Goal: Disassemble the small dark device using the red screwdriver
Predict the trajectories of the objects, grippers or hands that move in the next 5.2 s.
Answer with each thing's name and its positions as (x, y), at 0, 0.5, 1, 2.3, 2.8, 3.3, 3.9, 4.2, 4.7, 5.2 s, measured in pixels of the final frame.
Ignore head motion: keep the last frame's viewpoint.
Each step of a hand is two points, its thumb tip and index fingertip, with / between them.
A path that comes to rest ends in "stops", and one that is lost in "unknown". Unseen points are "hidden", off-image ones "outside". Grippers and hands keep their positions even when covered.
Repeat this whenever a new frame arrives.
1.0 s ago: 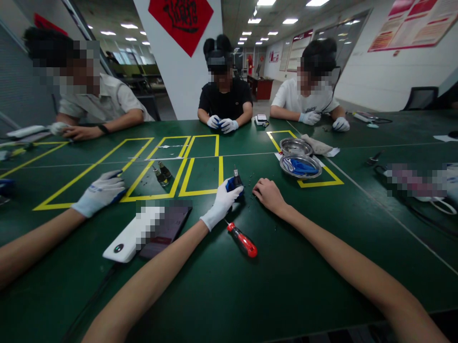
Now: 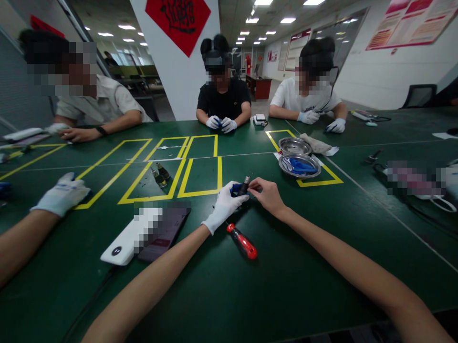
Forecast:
small dark device with metal tip: (243, 188) (242, 188) (243, 187) (238, 182) (239, 183) (245, 186) (245, 186) (245, 186) (242, 185) (234, 180)
left hand: (248, 197)/(244, 190) (248, 197)/(245, 189) (247, 195)/(244, 187) (242, 187)/(238, 181) (243, 188)/(239, 180) (246, 189)/(248, 184) (246, 189)/(247, 185) (247, 190)/(245, 184) (246, 192)/(244, 183) (238, 184)/(233, 177)
right hand: (250, 190)/(248, 188) (251, 191)/(245, 190) (250, 189)/(247, 187) (250, 207)/(247, 208) (250, 194)/(250, 193) (253, 186)/(251, 187) (252, 189)/(250, 190) (252, 190)/(248, 190) (250, 195)/(244, 192) (254, 180)/(253, 179)

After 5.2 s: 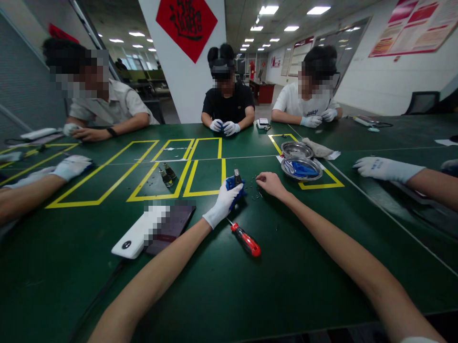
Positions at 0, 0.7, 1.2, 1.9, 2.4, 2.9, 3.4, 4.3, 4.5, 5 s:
red and black screwdriver: (246, 239) (246, 239) (246, 239) (246, 239) (245, 234) (283, 191) (281, 193) (281, 194) (281, 194) (284, 192)
small dark device with metal tip: (238, 181) (241, 181) (242, 182) (238, 183) (234, 186) (232, 192) (236, 193) (237, 196) stops
left hand: (242, 185)/(237, 178) (243, 184)/(242, 180) (244, 185)/(244, 181) (244, 187)/(240, 182) (240, 188)/(239, 183) (237, 199)/(235, 186) (240, 201)/(239, 187) (239, 203)/(239, 190) stops
right hand: (257, 181)/(256, 181) (249, 176)/(248, 178) (248, 182)/(246, 184) (247, 191)/(239, 186) (248, 243)/(246, 221) (288, 191)/(289, 184) (286, 193)/(289, 184) (284, 195)/(288, 185) (284, 194)/(288, 186) (288, 193)/(293, 184)

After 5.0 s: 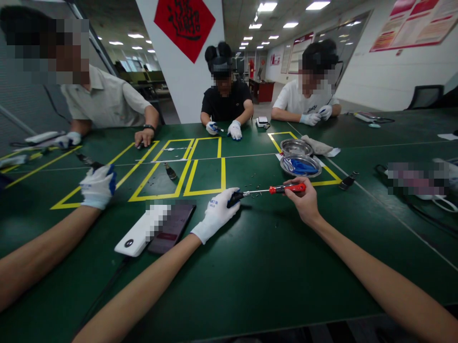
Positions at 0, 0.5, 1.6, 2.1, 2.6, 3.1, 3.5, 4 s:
red and black screwdriver: (283, 189) (282, 190) (283, 190) (281, 193) (277, 191) (265, 203) stops
small dark device with metal tip: (237, 197) (237, 201) (239, 200) (239, 201) (227, 190) (202, 174) (184, 177) (168, 176)
left hand: (239, 203)/(240, 190) (240, 205)/(242, 194) (239, 205)/(241, 194) (239, 207)/(241, 196) (234, 194)/(229, 188) (211, 178)/(206, 173) (194, 181)/(188, 176) (177, 181)/(165, 170)
right hand: (286, 190)/(292, 181) (285, 189)/(291, 178) (287, 190)/(294, 182) (283, 193)/(290, 182) (283, 191)/(285, 186) (270, 211)/(266, 203) stops

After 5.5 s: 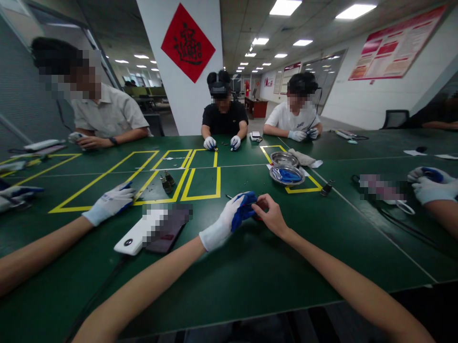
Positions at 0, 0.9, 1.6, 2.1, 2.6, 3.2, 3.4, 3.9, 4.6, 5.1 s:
red and black screwdriver: hidden (250, 214) (250, 214) (250, 214) (250, 214) (250, 214) (243, 216) (231, 222) stops
small dark device with metal tip: (326, 190) (334, 188) (277, 194) (252, 201) (245, 195) (228, 198) (220, 199) stops
left hand: (249, 198)/(255, 194) (227, 198)/(231, 200) (213, 195)/(226, 201) (237, 201)/(235, 186) (249, 201)/(250, 192) unknown
right hand: (254, 206)/(256, 203) (326, 183)/(342, 176) (273, 199)/(274, 189) (258, 208)/(254, 198) (260, 205)/(257, 201) (255, 209)/(254, 205) (242, 220)/(242, 213) (233, 196)/(233, 197) (231, 198)/(231, 201) (232, 193)/(231, 195)

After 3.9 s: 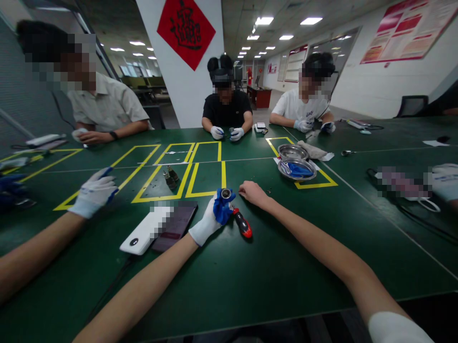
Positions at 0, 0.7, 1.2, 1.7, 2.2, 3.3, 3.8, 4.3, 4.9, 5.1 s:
small dark device with metal tip: (229, 196) (227, 193) (230, 194) (232, 195) (232, 195) (233, 194) (234, 194) (235, 194) (230, 193) (222, 189)
right hand: (240, 193)/(240, 193) (239, 195)/(239, 197) (240, 191)/(240, 192) (239, 196)/(237, 198) (239, 197)/(236, 199) (241, 198)/(238, 197) (238, 197)/(237, 197) (240, 198)/(239, 199) (238, 200)/(233, 196) (248, 186)/(244, 181)

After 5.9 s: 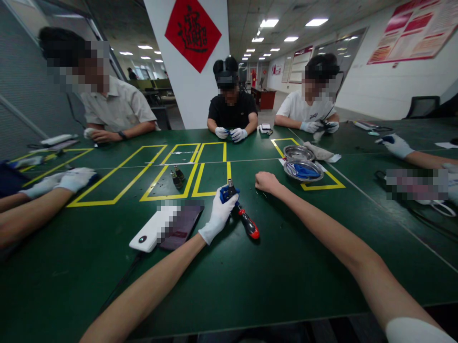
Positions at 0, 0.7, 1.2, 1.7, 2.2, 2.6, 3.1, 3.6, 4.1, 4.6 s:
right hand: (257, 183)/(256, 183) (243, 188)/(241, 189) (243, 190)/(242, 192) (243, 196)/(239, 194) (247, 190)/(243, 186) (279, 177)/(280, 177) (272, 179)/(272, 180) (242, 189)/(241, 191) (243, 192)/(241, 193) (242, 196)/(238, 194)

